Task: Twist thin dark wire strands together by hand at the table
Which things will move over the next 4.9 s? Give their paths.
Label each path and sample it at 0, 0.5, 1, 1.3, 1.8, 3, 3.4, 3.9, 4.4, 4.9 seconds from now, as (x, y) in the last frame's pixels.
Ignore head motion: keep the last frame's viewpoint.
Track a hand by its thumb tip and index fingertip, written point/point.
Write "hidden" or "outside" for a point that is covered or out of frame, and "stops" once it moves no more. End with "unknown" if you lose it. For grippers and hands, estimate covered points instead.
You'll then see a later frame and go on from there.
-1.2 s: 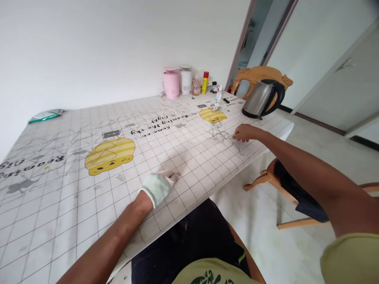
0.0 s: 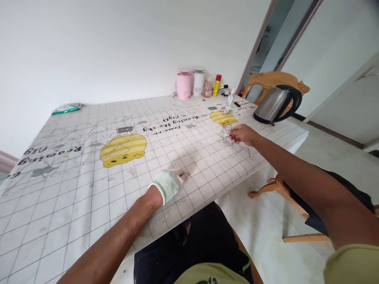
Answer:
thin dark wire strand: (229, 134) (215, 133) (208, 138) (197, 141) (192, 141) (183, 140) (184, 139) (181, 138) (162, 148) (155, 146)
left hand: (182, 179)/(186, 180) (186, 176)/(187, 179) (188, 144)/(185, 139) (190, 139)/(192, 141) (175, 137)/(176, 141) (175, 139)/(177, 142) (167, 137)/(169, 139) (165, 134)/(167, 138) (160, 149)/(161, 149) (154, 152)/(157, 150)
right hand: (225, 133)/(230, 135) (213, 133)/(216, 135) (208, 137)/(214, 140) (198, 141)/(205, 144) (208, 141)/(211, 148) (188, 143)/(193, 152) (200, 140)/(204, 148) (193, 142)/(191, 143) (162, 143)/(165, 151) (157, 145)/(157, 148)

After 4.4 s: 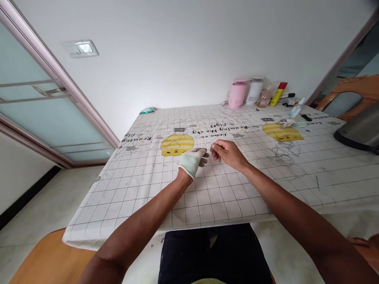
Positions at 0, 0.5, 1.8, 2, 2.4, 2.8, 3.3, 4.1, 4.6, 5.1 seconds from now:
thin dark wire strand: (210, 149) (204, 146) (204, 154) (205, 153) (205, 153) (205, 154) (201, 155) (201, 151) (200, 151) (200, 155)
left hand: (207, 149)/(208, 150) (201, 151)/(204, 150) (204, 157)/(203, 163) (206, 158)/(205, 162) (203, 157)/(204, 160) (204, 159)/(206, 160) (199, 153)/(199, 158) (195, 152)/(198, 149) (196, 154)/(197, 159) unknown
right hand: (211, 145)/(212, 153) (207, 146)/(205, 148) (205, 151)/(207, 151) (205, 150)/(208, 152) (207, 151)/(206, 152) (205, 153)/(202, 152) (204, 155)/(205, 160) (202, 154)/(209, 163) (203, 153)/(204, 155) (204, 154)/(204, 155)

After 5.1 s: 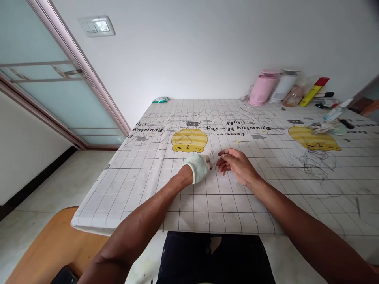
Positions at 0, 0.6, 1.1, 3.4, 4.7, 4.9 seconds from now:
thin dark wire strand: (216, 155) (220, 159) (220, 163) (219, 156) (216, 156) (215, 157)

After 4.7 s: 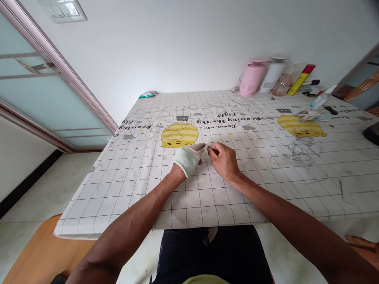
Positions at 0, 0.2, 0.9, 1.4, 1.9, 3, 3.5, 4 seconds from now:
thin dark wire strand: (207, 150) (206, 151) (208, 153) (212, 155) (212, 158) (209, 153) (210, 158) (210, 147)
left hand: (203, 149)/(208, 146) (201, 150)/(207, 147) (204, 146)/(204, 152) (208, 150)/(209, 153) (202, 157)/(206, 154) (205, 142)/(204, 149) (203, 150)/(202, 155) (207, 144)/(206, 151)
right hand: (211, 148)/(210, 153) (210, 149)/(209, 154) (210, 147)/(210, 148) (213, 143)/(210, 147) (211, 145)/(212, 152) (215, 142)/(210, 145) (212, 145)/(207, 148) (219, 136)/(215, 138)

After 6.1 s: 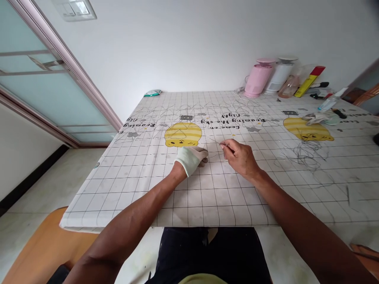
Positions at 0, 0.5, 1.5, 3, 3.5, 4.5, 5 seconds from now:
left hand: (207, 154)/(210, 159) (210, 155)/(211, 159) (211, 152)/(212, 156) (212, 150)/(210, 157) (217, 156)/(214, 163) (210, 149)/(208, 158) (211, 147)/(209, 157)

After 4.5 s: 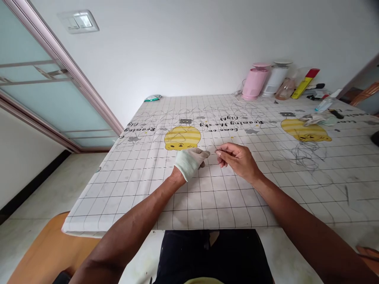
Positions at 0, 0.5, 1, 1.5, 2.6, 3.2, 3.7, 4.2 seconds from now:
thin dark wire strand: (213, 153) (214, 153) (213, 149) (193, 136) hidden hidden hidden hidden
thin dark wire strand: hidden hidden hidden hidden hidden (324, 176) (333, 164) (217, 153)
left hand: (209, 151)/(206, 161) (209, 150)/(208, 159) (239, 183)/(226, 191) (241, 187)/(228, 190) (225, 174)/(221, 179) (223, 172)/(220, 177) (225, 174)/(223, 179) unknown
right hand: (217, 153)/(217, 155) (217, 151)/(218, 156) (214, 146)/(217, 150) (195, 135)/(198, 137) unknown

